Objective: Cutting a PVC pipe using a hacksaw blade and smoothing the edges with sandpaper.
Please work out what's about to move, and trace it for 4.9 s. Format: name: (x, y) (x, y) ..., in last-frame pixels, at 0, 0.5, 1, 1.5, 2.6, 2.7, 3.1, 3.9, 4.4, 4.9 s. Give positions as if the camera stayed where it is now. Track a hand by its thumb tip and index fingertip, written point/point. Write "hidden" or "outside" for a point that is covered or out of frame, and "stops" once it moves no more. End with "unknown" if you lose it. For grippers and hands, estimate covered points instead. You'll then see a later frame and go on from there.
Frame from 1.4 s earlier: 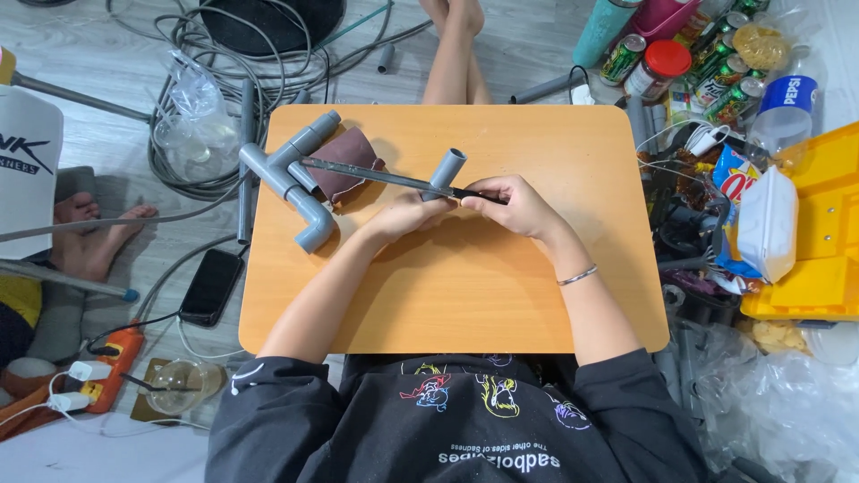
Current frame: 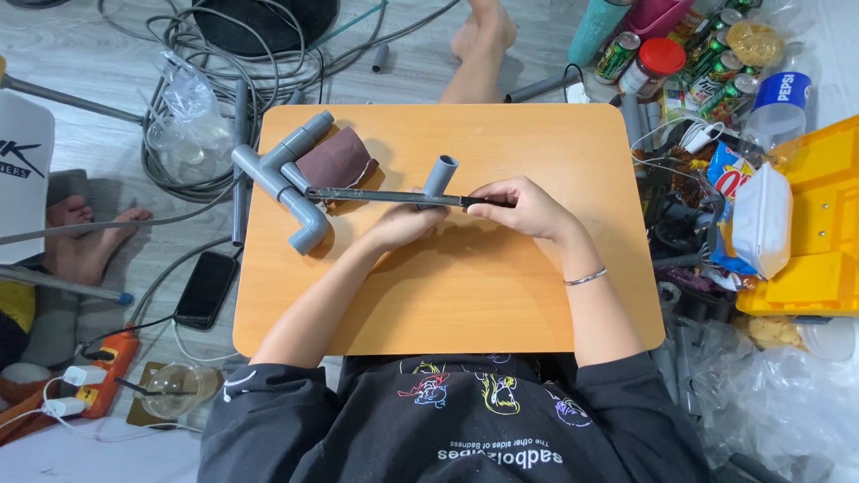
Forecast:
short gray PVC pipe: (436, 181) (418, 165) (421, 161) (411, 157) (431, 129) (424, 137) (424, 150) (431, 151) (445, 159) (445, 161)
hacksaw blade with black handle: (407, 197) (389, 177) (399, 159) (397, 157) (419, 116) (429, 143) (406, 147) (419, 143) stops
left hand: (453, 207)/(431, 226) (424, 183)/(417, 198) (423, 185)/(412, 191) (412, 173)/(404, 184) (428, 173)/(407, 142) (426, 166)/(405, 140) (423, 174)/(403, 175) (424, 172)/(416, 167) (439, 184)/(423, 174) (435, 180)/(426, 180)
right hand: (474, 211)/(465, 201) (450, 206)/(446, 198) (457, 201)/(453, 195) (462, 197)/(457, 191) (475, 175)/(472, 163) (470, 178)/(468, 167) (464, 188)/(464, 179) (469, 188)/(462, 178) (466, 187)/(467, 181) (463, 184)/(467, 181)

